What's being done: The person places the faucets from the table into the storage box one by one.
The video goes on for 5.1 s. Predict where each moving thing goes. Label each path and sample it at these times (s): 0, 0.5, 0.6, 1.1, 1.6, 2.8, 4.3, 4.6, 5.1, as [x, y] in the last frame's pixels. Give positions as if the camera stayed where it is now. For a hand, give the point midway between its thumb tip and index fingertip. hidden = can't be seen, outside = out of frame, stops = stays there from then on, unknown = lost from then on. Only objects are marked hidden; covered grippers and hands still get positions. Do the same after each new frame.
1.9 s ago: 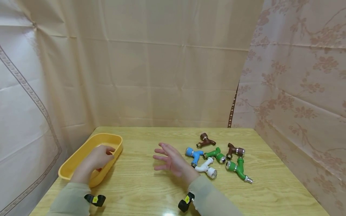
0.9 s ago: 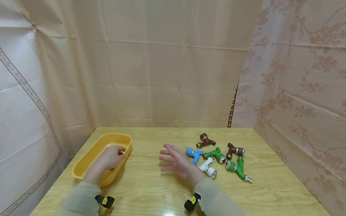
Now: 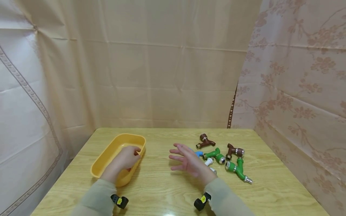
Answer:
yellow plastic storage box: [119, 160] [121, 159] [121, 159] [121, 159] [121, 159] [121, 159] [123, 159] [126, 159] [130, 159]
left hand: [142, 154] [143, 154] [143, 153] [137, 144] [124, 134] [114, 142] [113, 146] [115, 146] [119, 146]
right hand: [176, 145] [178, 144] [178, 143] [173, 140] [166, 135] [155, 144] [157, 145] [159, 144] [163, 142]

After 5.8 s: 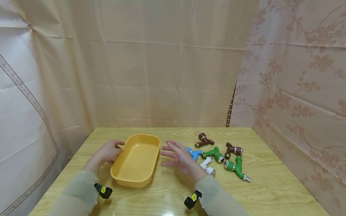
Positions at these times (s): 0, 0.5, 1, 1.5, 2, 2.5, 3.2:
yellow plastic storage box: [136, 160] [142, 161] [149, 161] [155, 161] [161, 162] [165, 162] [166, 163]
left hand: [124, 148] [129, 149] [135, 149] [140, 150] [146, 151] [149, 152] [149, 153]
right hand: [167, 142] [174, 141] [183, 140] [189, 141] [192, 141] [196, 140] [199, 138]

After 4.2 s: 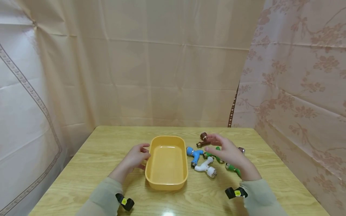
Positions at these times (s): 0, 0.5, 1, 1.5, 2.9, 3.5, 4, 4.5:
right hand: [206, 142] [207, 148] [206, 155] [205, 160] [204, 168] stops

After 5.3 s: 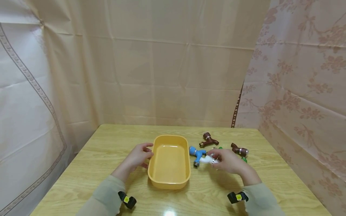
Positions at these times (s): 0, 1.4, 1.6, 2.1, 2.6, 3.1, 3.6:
white faucet: [209, 160] [204, 154] [201, 153] [197, 150] [192, 146] [185, 144] [177, 142]
right hand: [209, 160] [203, 156] [201, 154] [197, 151] [192, 148] [185, 146] [178, 145]

